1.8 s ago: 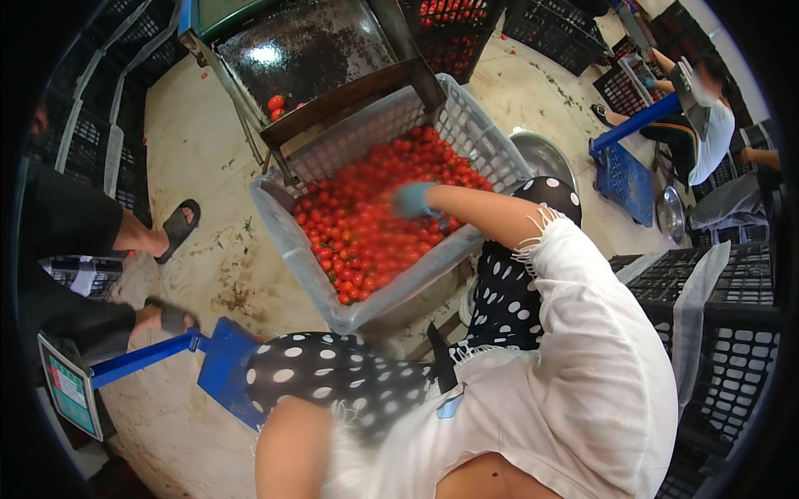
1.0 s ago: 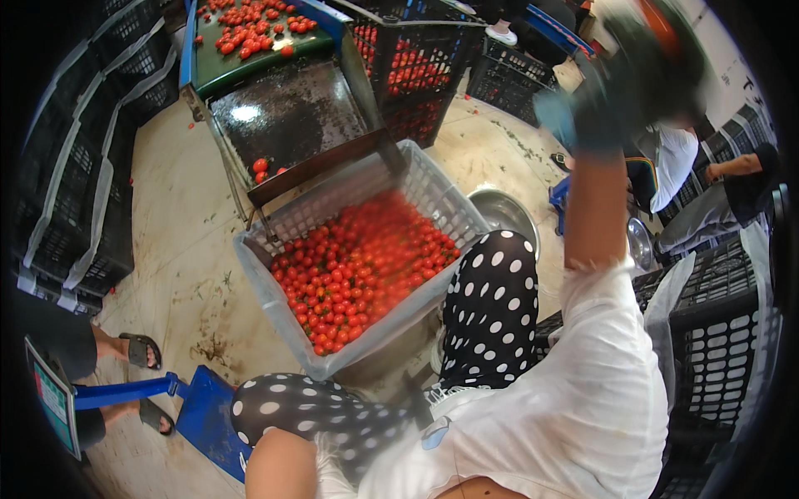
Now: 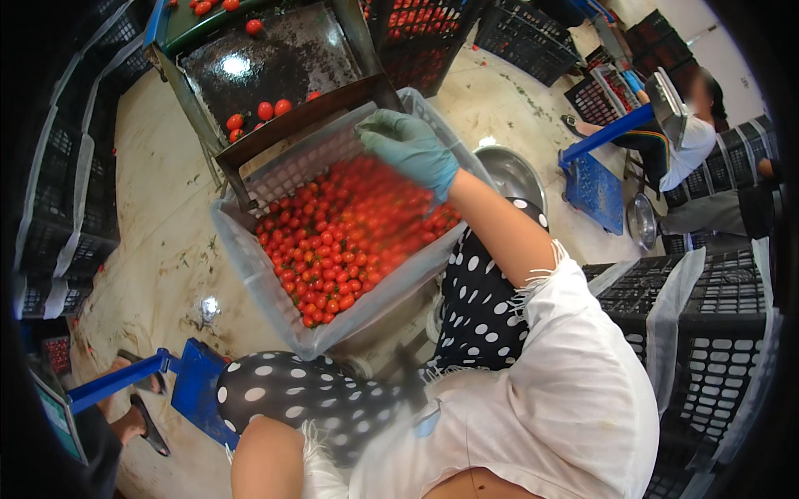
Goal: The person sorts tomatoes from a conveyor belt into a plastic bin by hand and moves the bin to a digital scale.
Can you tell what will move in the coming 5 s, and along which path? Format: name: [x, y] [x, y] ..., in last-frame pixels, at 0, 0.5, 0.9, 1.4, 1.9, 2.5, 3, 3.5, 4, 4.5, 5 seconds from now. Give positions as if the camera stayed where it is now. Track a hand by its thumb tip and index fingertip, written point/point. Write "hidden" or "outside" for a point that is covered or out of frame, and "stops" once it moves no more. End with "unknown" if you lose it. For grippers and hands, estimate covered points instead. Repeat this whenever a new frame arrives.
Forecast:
dark metal chute flap: [303, 121] [303, 121] [303, 121] [303, 121] [303, 121] [303, 121] [303, 121] [305, 134] [313, 149] [315, 157] [311, 148]
right hand: [360, 135]/[354, 132] [351, 163]/[342, 162] [354, 160]/[346, 156] [363, 216]/[345, 203] [376, 258]/[358, 245] [371, 267]/[352, 249] [360, 265]/[354, 247] [347, 177]/[338, 169] [376, 127]/[358, 128] [368, 142]/[353, 143] [364, 145]/[350, 148]

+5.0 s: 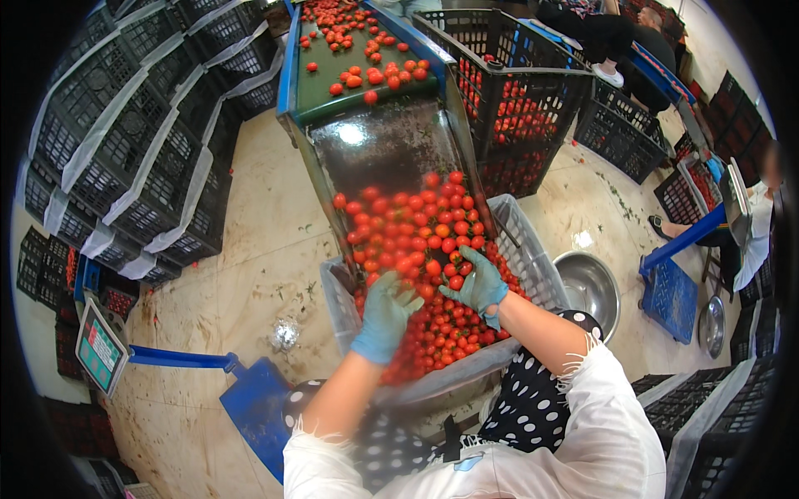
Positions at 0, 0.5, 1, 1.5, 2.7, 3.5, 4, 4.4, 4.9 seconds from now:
dark metal chute flap: [422, 253] [422, 253] [422, 253] [422, 253] [422, 253] [422, 253] [422, 253] [419, 247] [406, 215]
red cherry tomato: hidden hidden hidden [466, 266] [470, 31] hidden hidden hidden hidden
left hand: [386, 276]/[394, 271] [394, 283]/[400, 282] [394, 283]/[400, 280] [391, 277]/[390, 276] [394, 269]/[402, 266] [405, 262]/[378, 227] [418, 289]/[420, 287] [391, 277]/[405, 267] [371, 249]/[391, 238]
right hand: [464, 247]/[453, 245] [463, 248]/[452, 247] [464, 248]/[457, 245] [464, 247]/[456, 246] [461, 48]/[481, 37] [450, 298]/[450, 292] [450, 325]/[444, 320] [450, 318]/[444, 311] [446, 341]/[432, 336]

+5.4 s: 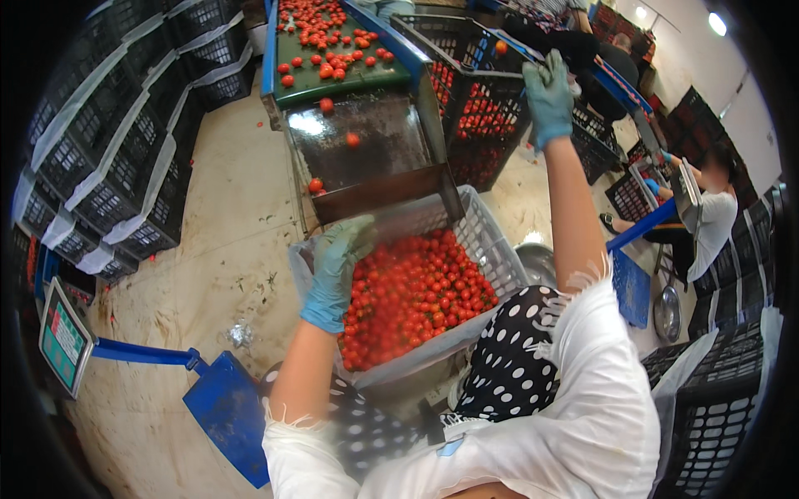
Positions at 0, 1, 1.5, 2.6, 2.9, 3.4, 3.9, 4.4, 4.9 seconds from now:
left hand: [351, 227]/[363, 217] [364, 238]/[374, 233] [361, 239]/[370, 237] [357, 248]/[362, 244] [361, 247]/[366, 244] [360, 247]/[364, 244] [361, 248]/[367, 247] [362, 250]/[368, 247] [374, 253]/[380, 250]
right hand: [525, 65]/[551, 52] [429, 271]/[421, 257] [427, 276]/[417, 257] [415, 284]/[405, 265] [413, 286]/[401, 265] [414, 287]/[402, 266] [413, 286]/[401, 265] [413, 287]/[403, 268] [416, 288]/[411, 270]

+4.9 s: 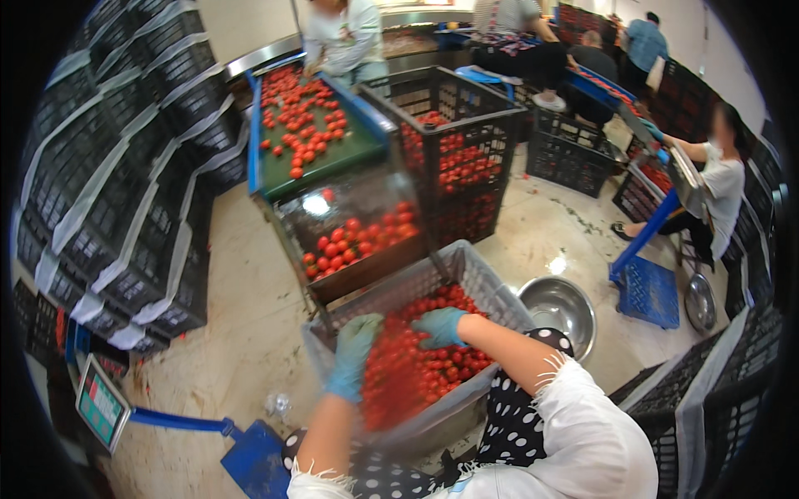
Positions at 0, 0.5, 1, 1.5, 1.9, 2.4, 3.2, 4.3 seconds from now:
dark metal chute flap: [371, 268] [371, 268] [370, 270] [381, 290] [386, 306] [381, 300] stops
yellow-orange cherry tomato: hidden hidden hidden [401, 241] [401, 241] [401, 241] [401, 241] [422, 294]
left hand: [374, 323]/[380, 319] [371, 318]/[360, 295] [359, 299]/[325, 264] [370, 325]/[350, 301] [387, 323]/[369, 307] [359, 318]/[365, 314] [363, 326]/[366, 318] [359, 327]/[364, 324]
right hand: [423, 348]/[418, 331] [425, 346]/[418, 329] [417, 341]/[413, 325] [429, 278]/[417, 282] [426, 285]/[409, 290] [425, 287]/[412, 288] [429, 283]/[414, 290] [427, 292]/[423, 292]

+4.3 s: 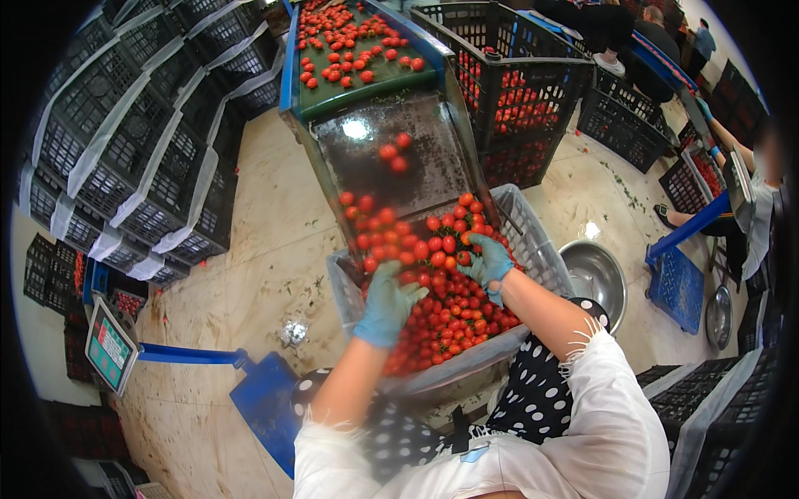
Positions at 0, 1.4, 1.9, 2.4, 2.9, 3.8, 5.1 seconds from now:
dark metal chute flap: [424, 235] [424, 235] [424, 235] [424, 235] [424, 235] [422, 230] [411, 202]
left hand: [393, 264]/[398, 261] [393, 265]/[398, 257] [392, 272]/[397, 263] [390, 272]/[395, 268] [389, 262]/[397, 261] [364, 266]/[368, 254] [323, 246]/[349, 224]
right hand: [469, 235]/[464, 234] [466, 246]/[465, 245] [482, 289]/[473, 264] [499, 291]/[479, 283] [521, 110]/[525, 82] [470, 265]/[465, 258] [497, 316]/[499, 305]

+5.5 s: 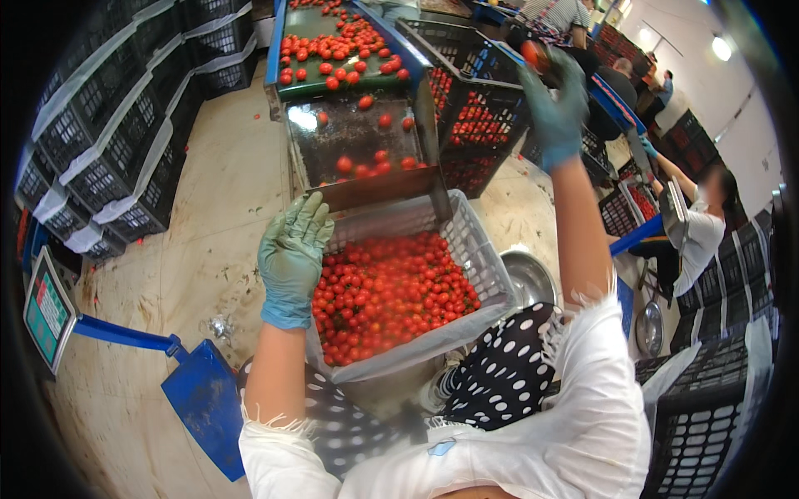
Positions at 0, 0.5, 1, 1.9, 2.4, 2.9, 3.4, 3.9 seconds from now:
left hand: [279, 219]/[305, 198] [259, 226]/[284, 203] [243, 233]/[267, 209] [255, 229]/[282, 205] [258, 226]/[284, 205] [244, 227]/[267, 205] [216, 263]/[225, 251] [213, 249]/[197, 234]
right hand: [523, 69]/[545, 59] [345, 327]/[332, 314] [373, 282]/[368, 277] [404, 337]/[398, 294] [318, 310]/[336, 270] [409, 321]/[405, 320] [432, 263]/[430, 258] [425, 258]/[423, 251]

